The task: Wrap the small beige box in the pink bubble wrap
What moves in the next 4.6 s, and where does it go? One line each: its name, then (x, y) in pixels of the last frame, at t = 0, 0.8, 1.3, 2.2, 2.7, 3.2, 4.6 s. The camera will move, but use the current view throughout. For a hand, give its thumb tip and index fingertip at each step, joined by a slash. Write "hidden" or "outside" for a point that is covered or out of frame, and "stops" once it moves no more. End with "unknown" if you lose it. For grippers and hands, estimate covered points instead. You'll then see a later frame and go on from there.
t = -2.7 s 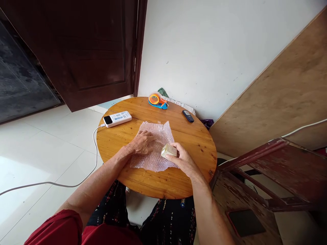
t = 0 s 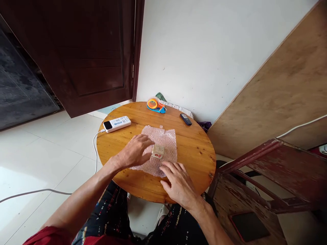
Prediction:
left hand: (150, 154)/(155, 146) (150, 164)/(153, 164) (155, 152)/(156, 153) (154, 152)/(155, 153) (149, 150)/(150, 145) (139, 150)/(135, 144) (152, 155)/(158, 160)
right hand: (164, 176)/(159, 169) (159, 154)/(156, 146) (163, 150)/(160, 145) (168, 152)/(165, 150) (157, 160)/(154, 156) (156, 159)/(151, 153) (170, 158)/(165, 148)

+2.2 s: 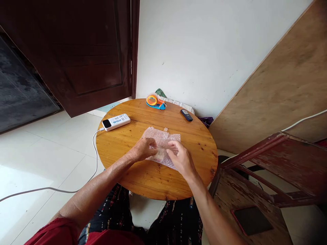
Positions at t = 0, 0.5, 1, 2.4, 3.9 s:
small beige box: (161, 151) (157, 152) (154, 150) hidden hidden
left hand: (155, 150)/(156, 150) (150, 147)/(151, 142) (140, 147)/(136, 141) (153, 153)/(159, 157) (160, 156)/(162, 153)
right hand: (169, 149)/(166, 147) (158, 158)/(155, 154) (156, 156)/(152, 151) (171, 155)/(166, 145) (169, 150)/(171, 144)

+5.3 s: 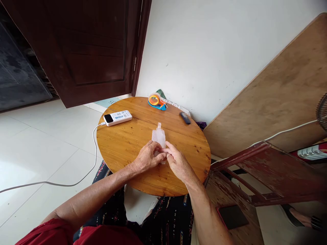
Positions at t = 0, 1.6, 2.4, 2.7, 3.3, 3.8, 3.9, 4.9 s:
small beige box: hidden (162, 158) (159, 153) (160, 152) (160, 150) (159, 151) (158, 151) (159, 148)
pink bubble wrap sheet: (159, 142) (162, 156) (160, 151) (160, 150) stops
left hand: (164, 155)/(161, 150) (156, 152)/(154, 139) unknown
right hand: (166, 154)/(162, 140) (165, 155)/(163, 155) (163, 148)/(163, 153) (162, 143)/(160, 141) (164, 145)/(159, 146) (162, 149)/(158, 146) (162, 150)/(158, 148) (171, 151)/(166, 147)

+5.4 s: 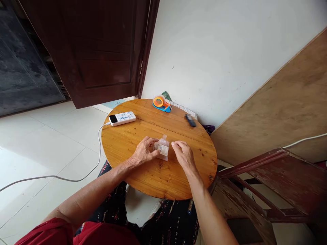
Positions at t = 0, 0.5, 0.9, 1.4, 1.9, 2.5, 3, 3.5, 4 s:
left hand: (158, 151)/(159, 142) (161, 156)/(162, 145) (162, 155)/(160, 143) (159, 154)/(159, 148) (154, 152)/(159, 146) (159, 152)/(158, 146) (159, 154)/(160, 148) stops
right hand: (172, 142)/(172, 147) (165, 136)/(166, 143) (164, 150)/(160, 149) (163, 158)/(158, 147) (174, 156)/(171, 149) (172, 142)/(170, 144) (166, 140)/(166, 142) (166, 155)/(161, 152) (166, 155)/(160, 151)

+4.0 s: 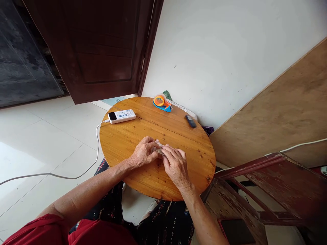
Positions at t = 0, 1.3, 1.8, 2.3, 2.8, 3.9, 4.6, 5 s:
small beige box: (159, 150) (159, 150) (162, 153) (162, 160) hidden (161, 156) (160, 155) (160, 152)
pink bubble wrap sheet: (159, 148) (159, 149) (162, 150) (164, 150) (161, 155) (164, 146) (163, 143) (160, 143)
left hand: (156, 152)/(161, 148) (157, 152)/(159, 142) (160, 159)/(159, 135) (160, 155)/(163, 140) (156, 151)/(163, 140) (160, 140)/(158, 134) (151, 127)/(149, 130) (147, 129)/(146, 131)
right hand: (165, 154)/(159, 150) (167, 148)/(163, 151) (172, 135)/(169, 138) (174, 124)/(171, 127) (165, 141)/(170, 143) (173, 142)/(171, 143) (180, 140)/(177, 144) (182, 143)/(185, 140)

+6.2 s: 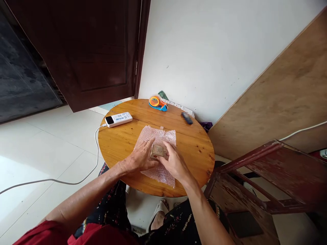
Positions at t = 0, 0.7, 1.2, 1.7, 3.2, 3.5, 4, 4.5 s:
small beige box: (158, 151) (195, 153) (195, 153) (195, 153) (184, 147) (163, 143) (159, 150) (158, 149)
left hand: (157, 162)/(157, 139) (158, 177)/(161, 154) (157, 173)/(163, 154) unknown
right hand: (159, 155)/(159, 143) (195, 154)/(198, 145) (149, 148)/(146, 146) (148, 145)/(147, 148) (181, 150)/(181, 144) (161, 145)/(161, 142) (159, 155)/(158, 145) (158, 155)/(159, 147)

